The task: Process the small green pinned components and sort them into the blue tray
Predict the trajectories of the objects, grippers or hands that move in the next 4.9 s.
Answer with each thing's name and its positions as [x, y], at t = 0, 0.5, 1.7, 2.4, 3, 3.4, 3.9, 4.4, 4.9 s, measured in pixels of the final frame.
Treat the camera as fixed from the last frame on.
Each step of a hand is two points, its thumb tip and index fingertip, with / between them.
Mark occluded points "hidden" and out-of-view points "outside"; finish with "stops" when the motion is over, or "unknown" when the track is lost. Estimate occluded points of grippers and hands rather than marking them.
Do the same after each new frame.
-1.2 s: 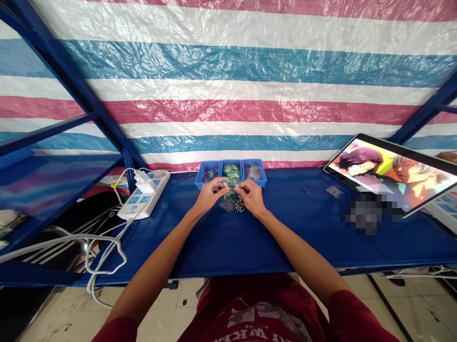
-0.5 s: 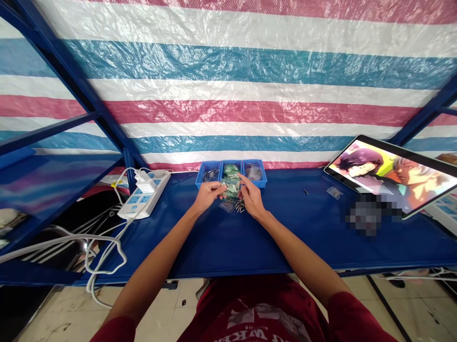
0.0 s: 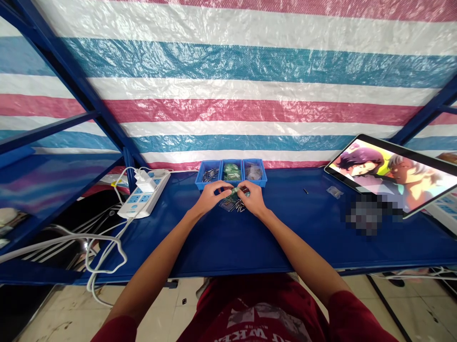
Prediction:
small clear bag of green components: [233, 190] [231, 186] [231, 186] [231, 186] [230, 188] [229, 184] [232, 178] [234, 174] [231, 172]
left hand: [232, 190]/[233, 189] [231, 191]/[230, 193] [228, 184]/[227, 177] [229, 186]/[227, 177] [233, 192]/[229, 195] [229, 187]/[227, 177] [227, 179]/[227, 180] [238, 170]/[238, 171] [235, 194]/[235, 195]
right hand: [238, 189]/[237, 192] [239, 186]/[235, 180] [238, 188]/[231, 186] [240, 186]/[233, 181] [238, 186]/[234, 180] [237, 187]/[232, 186] [244, 181]/[240, 181] [250, 178]/[244, 179] [243, 201]/[245, 198]

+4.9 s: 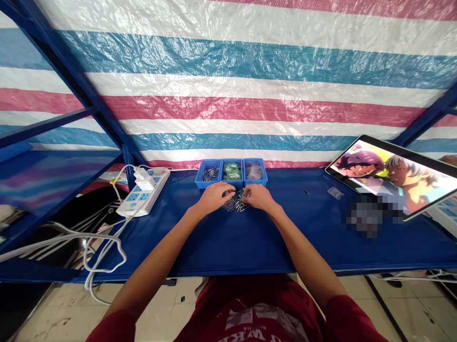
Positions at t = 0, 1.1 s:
right hand: [243, 200]/[246, 198] [238, 192]/[235, 192]

